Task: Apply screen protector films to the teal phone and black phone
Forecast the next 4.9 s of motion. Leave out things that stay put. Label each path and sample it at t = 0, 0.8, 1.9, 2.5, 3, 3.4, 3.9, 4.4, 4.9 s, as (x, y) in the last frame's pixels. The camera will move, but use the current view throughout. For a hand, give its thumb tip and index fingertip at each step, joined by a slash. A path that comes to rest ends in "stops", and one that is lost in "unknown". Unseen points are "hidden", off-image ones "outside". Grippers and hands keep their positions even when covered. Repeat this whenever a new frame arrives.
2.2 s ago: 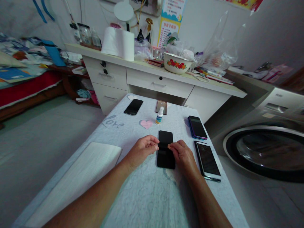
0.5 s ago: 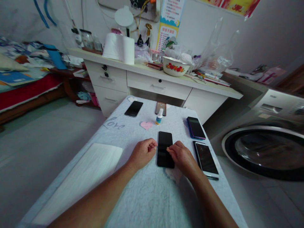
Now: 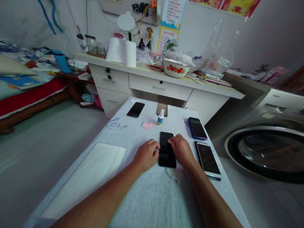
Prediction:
small orange dust-removal sticker: (169, 141) (162, 152) (172, 139) (165, 144) (160, 147) (167, 139) (172, 137) (161, 142) (159, 146)
left hand: (156, 152)/(160, 151) (156, 151)/(162, 143) (158, 137)/(161, 136) (159, 131)/(162, 131) stops
right hand: (171, 141)/(169, 143) (165, 152)/(161, 154) (174, 139)/(172, 140) (168, 145)/(165, 146) (162, 147)/(159, 148) (169, 140)/(166, 140) (174, 137)/(172, 138) (164, 143)/(160, 144) (161, 146)/(157, 148)

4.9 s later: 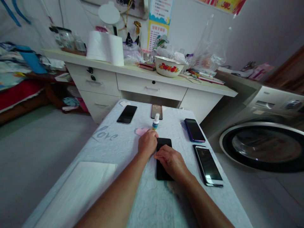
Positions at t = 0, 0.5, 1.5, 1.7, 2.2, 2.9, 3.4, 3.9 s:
small orange dust-removal sticker: (156, 156) (164, 146) (158, 152) (157, 151) (157, 141) (158, 144) (157, 139) (161, 138)
right hand: (158, 156)/(154, 158) (166, 147)/(164, 148) (160, 154)/(157, 155) (159, 151)/(156, 153) (159, 143)/(157, 145) (159, 145)/(157, 146) (158, 140)/(157, 142) (162, 137)/(161, 139)

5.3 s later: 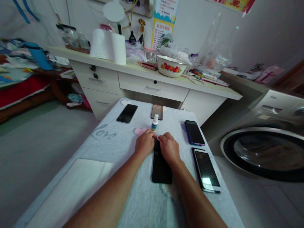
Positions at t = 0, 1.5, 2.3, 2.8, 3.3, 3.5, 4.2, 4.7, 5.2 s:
small orange dust-removal sticker: (158, 139) (169, 147) (170, 161) (168, 145) (158, 150) (156, 153) (165, 143) (156, 145) (154, 140)
right hand: (160, 139)/(158, 140) (171, 147)/(169, 148) (173, 161)/(171, 161) (170, 146)/(168, 147) (160, 152)/(157, 153) (158, 153)/(155, 155) (167, 143)/(165, 145) (158, 146)/(156, 147) (155, 141)/(154, 142)

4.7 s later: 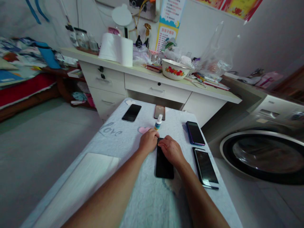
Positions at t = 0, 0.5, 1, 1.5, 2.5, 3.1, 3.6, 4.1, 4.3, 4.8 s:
small orange dust-removal sticker: (159, 144) (158, 138) (156, 148) (155, 158) (158, 136) (166, 137) (171, 139) (172, 147) (172, 148) (172, 144)
right hand: (161, 144)/(159, 146) (159, 139)/(157, 140) (157, 148)/(155, 151) (158, 157)/(155, 161) (159, 136)/(158, 138) (167, 137)/(165, 139) (172, 138)/(170, 140) (173, 146)/(172, 148) (174, 147)/(172, 149) (174, 144)/(171, 145)

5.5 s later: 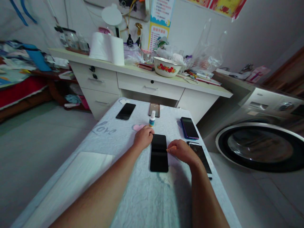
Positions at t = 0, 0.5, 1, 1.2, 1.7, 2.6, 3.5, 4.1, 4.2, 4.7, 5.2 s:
small orange dust-removal sticker: (167, 150) (167, 146) (164, 139) (164, 142) (162, 143) (161, 140) (158, 141) (160, 137) (157, 138) (160, 138) (165, 137)
right hand: (169, 150)/(168, 152) (169, 144)/(167, 145) (166, 139)/(165, 139) (165, 142)/(165, 143) (163, 144)/(162, 144) (163, 140)/(160, 141) (160, 141)/(157, 142) (161, 138)/(159, 139) (159, 138)/(157, 140) (162, 138)/(159, 139) (166, 137)/(164, 139)

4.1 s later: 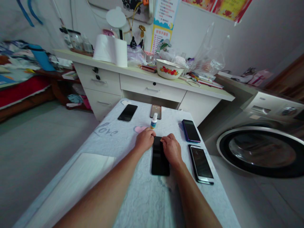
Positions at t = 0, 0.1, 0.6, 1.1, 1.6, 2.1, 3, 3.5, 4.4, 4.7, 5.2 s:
small orange dust-removal sticker: (161, 140) (159, 141) (162, 141) (166, 140) (159, 138) (154, 136) (164, 138) (163, 138) (157, 137) stops
right hand: (163, 140)/(161, 142) (161, 141)/(158, 143) (163, 141)/(161, 142) (168, 139)/(165, 141) (161, 138)/(160, 139) (156, 137)/(153, 136) (165, 138)/(163, 140) (165, 138)/(163, 140) (158, 138)/(157, 140) stops

